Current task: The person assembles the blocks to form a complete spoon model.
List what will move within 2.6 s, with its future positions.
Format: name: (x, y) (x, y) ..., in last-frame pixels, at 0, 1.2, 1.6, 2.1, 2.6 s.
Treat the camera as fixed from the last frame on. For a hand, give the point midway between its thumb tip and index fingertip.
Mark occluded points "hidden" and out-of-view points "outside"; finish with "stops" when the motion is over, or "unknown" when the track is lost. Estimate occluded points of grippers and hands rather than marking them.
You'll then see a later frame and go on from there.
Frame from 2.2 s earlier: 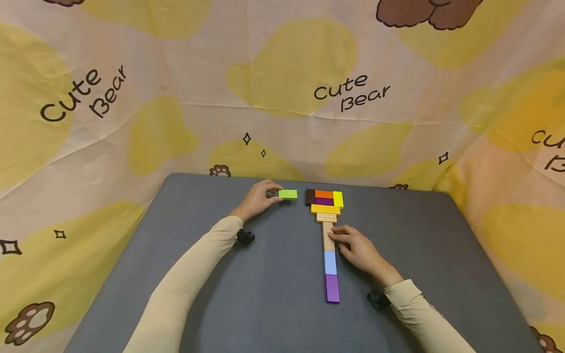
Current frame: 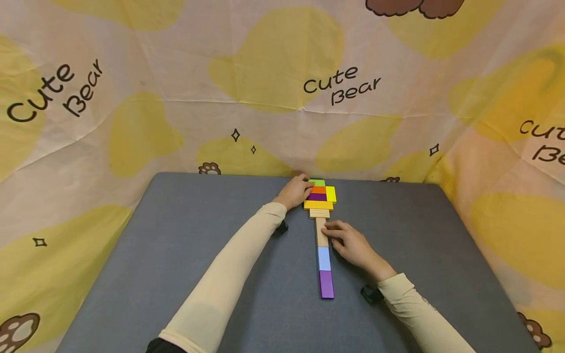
left hand: (310, 187) (304, 188) (301, 190) (307, 189) (328, 200)

